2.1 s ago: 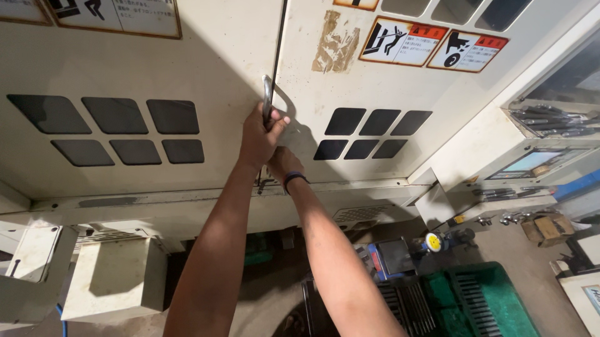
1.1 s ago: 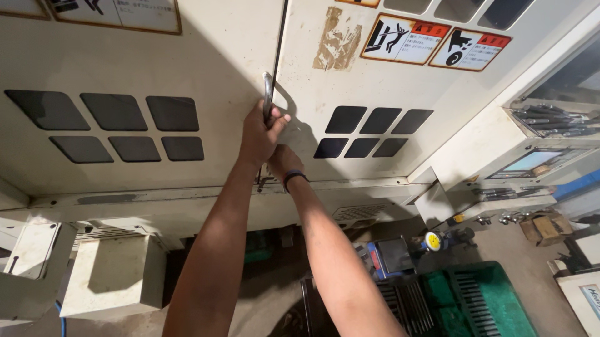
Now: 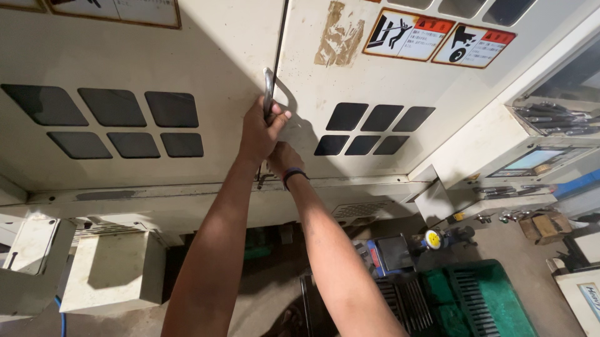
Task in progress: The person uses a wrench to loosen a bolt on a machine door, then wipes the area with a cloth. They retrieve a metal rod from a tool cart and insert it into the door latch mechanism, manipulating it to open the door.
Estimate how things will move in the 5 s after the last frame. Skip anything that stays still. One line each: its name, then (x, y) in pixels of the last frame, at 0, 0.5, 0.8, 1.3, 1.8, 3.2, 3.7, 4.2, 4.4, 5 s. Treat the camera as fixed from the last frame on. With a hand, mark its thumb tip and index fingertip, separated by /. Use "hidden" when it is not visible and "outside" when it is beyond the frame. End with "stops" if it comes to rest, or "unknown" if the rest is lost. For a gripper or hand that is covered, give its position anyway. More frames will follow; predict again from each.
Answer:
left hand: (287, 114)/(276, 115) (287, 114)/(275, 115) (288, 114)/(275, 115) (287, 114)/(276, 114) (288, 114)/(276, 115) (288, 115)/(276, 116) (288, 114)/(281, 100) (289, 114)/(278, 91) (290, 113)/(276, 89) (289, 113)/(273, 87)

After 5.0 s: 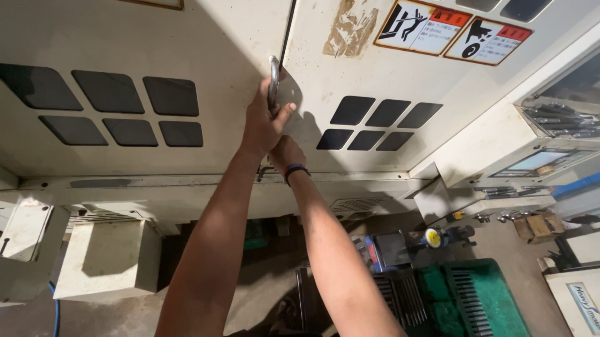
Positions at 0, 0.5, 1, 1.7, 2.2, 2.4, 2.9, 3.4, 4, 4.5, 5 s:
left hand: (294, 105)/(278, 77) (293, 107)/(286, 98) (292, 107)/(285, 87) (292, 107)/(283, 86) (293, 107)/(285, 86) (293, 107)/(285, 89) (292, 108)/(285, 93) stops

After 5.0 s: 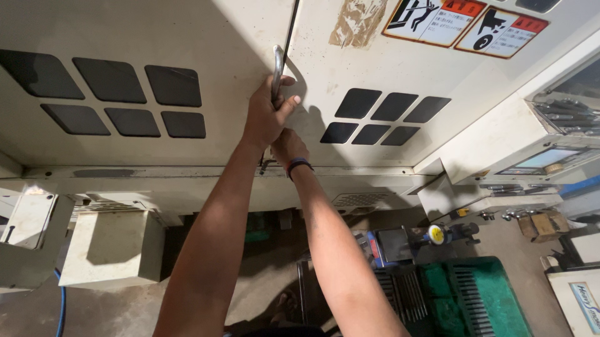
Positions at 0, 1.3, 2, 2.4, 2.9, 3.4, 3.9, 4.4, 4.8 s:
left hand: (296, 99)/(291, 85) (296, 98)/(282, 73) (294, 101)/(271, 60) (293, 101)/(271, 59) (292, 102)/(271, 59) (292, 103)/(274, 64) (293, 102)/(276, 68) (293, 102)/(282, 73) (291, 103)/(284, 81)

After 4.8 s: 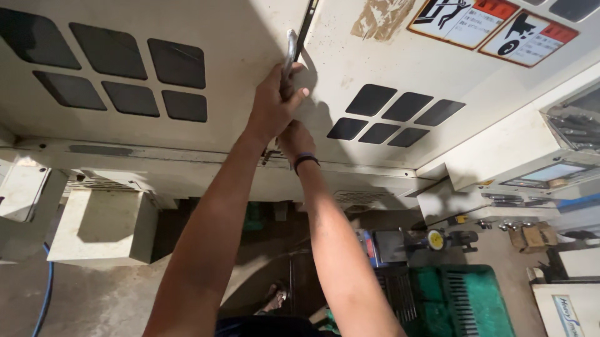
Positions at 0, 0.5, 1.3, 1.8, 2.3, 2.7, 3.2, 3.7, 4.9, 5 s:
right hand: (279, 123)/(280, 133) (278, 122)/(280, 132) (276, 121)/(278, 136) (278, 124)/(279, 137) (279, 124)/(279, 136) (279, 124)/(280, 136) (280, 122)/(281, 134) (280, 123)/(283, 131) (303, 134)/(298, 131) (302, 134)/(298, 127)

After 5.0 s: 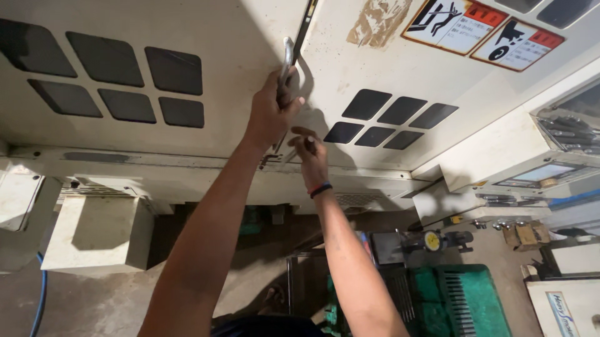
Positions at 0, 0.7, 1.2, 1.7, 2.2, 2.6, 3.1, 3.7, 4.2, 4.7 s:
short metal rod: (300, 148) (278, 151) hidden hidden hidden hidden hidden hidden hidden hidden
right hand: (299, 138)/(294, 131) (279, 128)/(274, 125) (275, 131)/(274, 124) (271, 130)/(278, 110) (273, 130)/(275, 115) stops

